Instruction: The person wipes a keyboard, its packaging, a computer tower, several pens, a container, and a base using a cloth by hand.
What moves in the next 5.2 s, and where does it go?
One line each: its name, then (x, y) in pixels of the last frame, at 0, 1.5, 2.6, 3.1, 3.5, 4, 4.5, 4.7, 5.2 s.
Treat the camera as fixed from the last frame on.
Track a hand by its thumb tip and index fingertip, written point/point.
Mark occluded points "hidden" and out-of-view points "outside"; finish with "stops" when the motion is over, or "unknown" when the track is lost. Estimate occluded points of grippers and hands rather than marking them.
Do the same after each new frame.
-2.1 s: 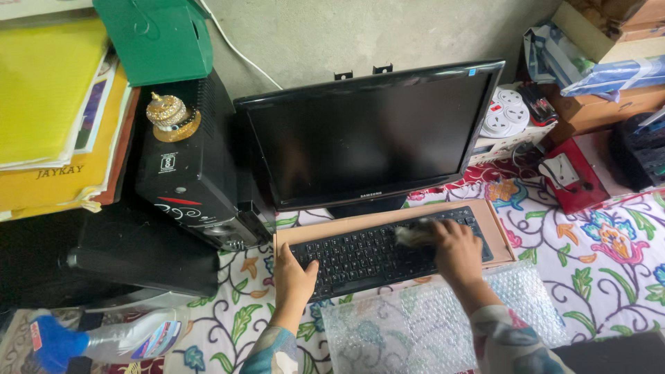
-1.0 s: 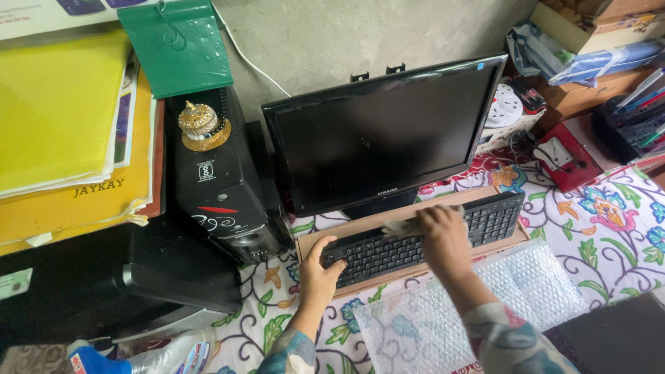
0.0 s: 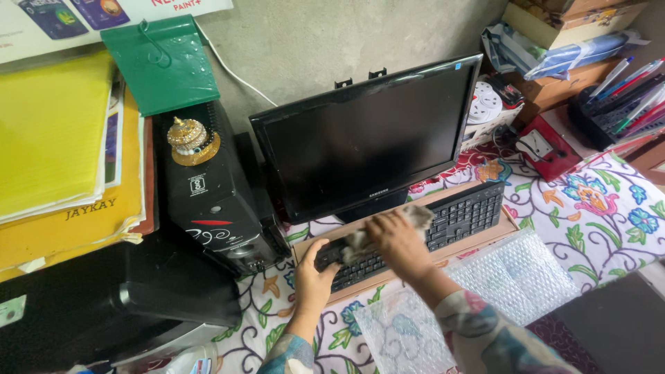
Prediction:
black keyboard: (409, 237) (394, 241) (405, 229) stops
grey wiping cloth: (393, 223) (449, 218) (415, 211) (396, 225) (447, 203) (387, 239) (346, 253) (387, 232) (336, 247)
left hand: (339, 263)/(327, 240) (324, 260)/(310, 238) (334, 257)/(315, 240) (338, 256)/(319, 239) (338, 258)/(319, 240) (338, 259)/(320, 242) (330, 252)/(319, 241) (320, 252)/(318, 242) (315, 252)/(319, 242)
right hand: (377, 238)/(368, 217) (466, 217)/(460, 193) (431, 241)/(414, 216) (412, 247)/(395, 220) (458, 206)/(450, 195) (407, 241)/(389, 237) (361, 268)/(347, 261) (407, 239)/(392, 233) (348, 268)/(335, 256)

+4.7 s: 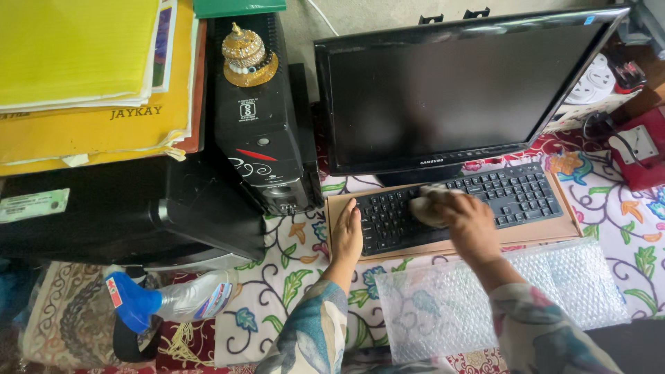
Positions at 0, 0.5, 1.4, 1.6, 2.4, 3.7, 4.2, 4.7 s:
black keyboard: (454, 209) (454, 207) (456, 210) (457, 208) (457, 210) (476, 205) (472, 206) (465, 207)
grey wiping cloth: (431, 206) (374, 208) (474, 214) (393, 230) (422, 230) (462, 190) (431, 196) (457, 183)
left hand: (355, 210)/(354, 199) (350, 209)/(355, 200) (353, 208)/(355, 199) (351, 208)/(354, 199) (366, 220)/(351, 199) (427, 241)/(413, 211) (427, 247)/(412, 213) (419, 251)/(409, 218)
right hand: (452, 218)/(437, 208) (381, 233)/(370, 218) (486, 237)/(481, 214) (397, 259)/(386, 241) (440, 251)/(425, 237) (480, 209)/(467, 199) (442, 221)/(423, 204) (450, 212)/(439, 192)

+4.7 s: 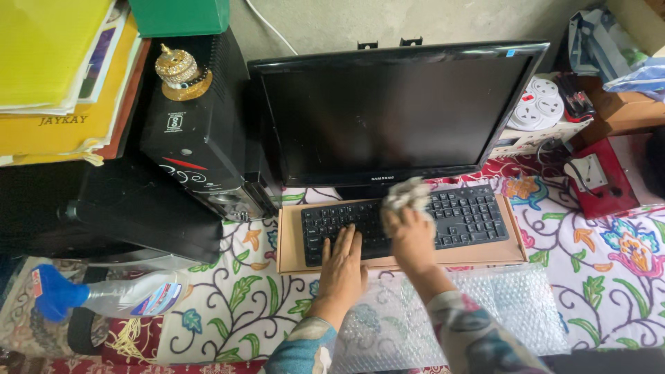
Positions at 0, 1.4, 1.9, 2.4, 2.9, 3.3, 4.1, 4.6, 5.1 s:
black keyboard: (402, 225) (401, 228) (401, 228) (402, 230) (402, 227) (399, 223) (402, 240) (404, 239) (409, 245)
grey wiping cloth: (405, 202) (346, 234) (349, 239) (320, 246) (505, 239) (509, 233) (491, 210) (366, 258) (326, 256)
left hand: (363, 266)/(356, 233) (337, 242)/(331, 224) (349, 248)/(359, 242) (320, 248)/(309, 227) (323, 236)/(304, 220) (284, 222)/(290, 214) (322, 254)/(316, 251) (319, 251)/(318, 251) (320, 251)/(322, 250)
right hand: (398, 230)/(388, 209) (347, 269)/(333, 254) (354, 242)/(361, 226) (334, 266)/(323, 249) (510, 227)/(527, 207) (506, 225)/(501, 209) (476, 234)/(487, 212) (387, 274)/(367, 263) (334, 279)/(323, 260)

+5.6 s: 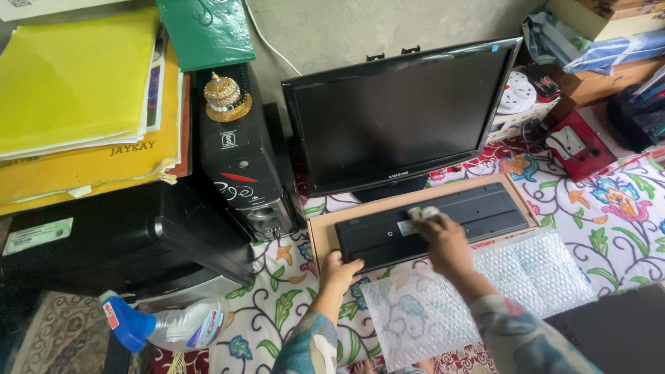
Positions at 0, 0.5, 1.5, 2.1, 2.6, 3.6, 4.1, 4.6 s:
grey wiping cloth: (424, 216) (441, 205) (382, 225) (442, 201) (505, 189) (385, 252) (425, 249) (410, 255)
left hand: (362, 262)/(357, 256) (362, 263)/(357, 258) (373, 262)/(345, 251) (365, 263)/(342, 257) (367, 263)/(342, 257) (364, 260)/(346, 250) (357, 261)/(341, 251) (342, 248)/(346, 252)
right hand: (436, 238)/(417, 222) (449, 225)/(428, 210) (387, 238)/(373, 221) (447, 222)/(437, 203) (524, 209)/(508, 193) (404, 270)/(393, 257) (443, 255)/(428, 256) (426, 261)/(421, 263)

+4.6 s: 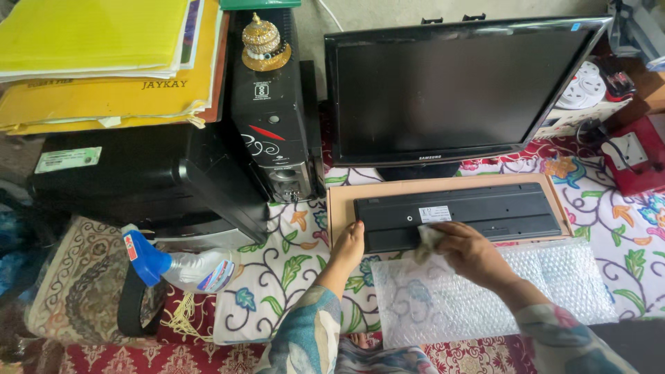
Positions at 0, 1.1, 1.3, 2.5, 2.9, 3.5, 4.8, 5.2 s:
black keyboard: (455, 218) (451, 221) (448, 216) (464, 212) (467, 215) (441, 217) (449, 213) (444, 218)
grey wiping cloth: (429, 240) (365, 212) (417, 190) (364, 194) (491, 190) (538, 186) (521, 185) (546, 180)
left hand: (359, 221)/(362, 226) (378, 243)/(363, 223) (370, 242)/(354, 221) (375, 235)/(359, 209) (386, 230)/(359, 190) (442, 221)/(444, 200) (449, 219)/(451, 194) (450, 219)/(452, 196)
right hand: (445, 249)/(439, 250) (377, 232)/(367, 209) (423, 214)/(422, 190) (377, 215)/(369, 188) (495, 198)/(496, 184) (537, 209)/(549, 181) (532, 202)/(526, 178) (547, 204)/(544, 175)

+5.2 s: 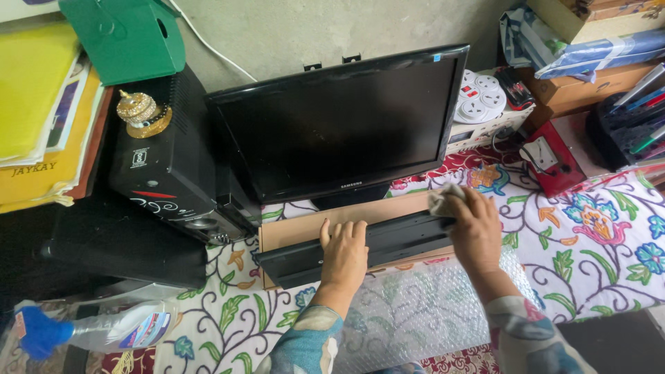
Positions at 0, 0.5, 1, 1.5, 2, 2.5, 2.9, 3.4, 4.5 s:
black keyboard: (359, 247) (364, 248) (365, 249) (374, 245) (371, 249) (372, 249) (373, 252) (376, 250) (381, 244)
grey wiping cloth: (446, 201) (408, 217) (376, 224) (330, 236) (313, 242) (362, 233) (303, 251) (286, 253) (402, 246)
left hand: (367, 247)/(364, 225) (359, 243)/(362, 231) (356, 247)/(356, 233) (313, 265)/(303, 240) (295, 270)/(284, 248) (294, 271)/(282, 252) (291, 272)/(281, 254) (289, 271)/(281, 255) (299, 265)/(294, 269)
right hand: (451, 223)/(442, 196) (419, 230)/(413, 206) (384, 244)/(379, 221) (346, 249)/(336, 229) (326, 256)/(315, 237) (373, 249)/(359, 228) (315, 270)/(304, 250) (297, 271)/(287, 249) (412, 252)/(400, 234)

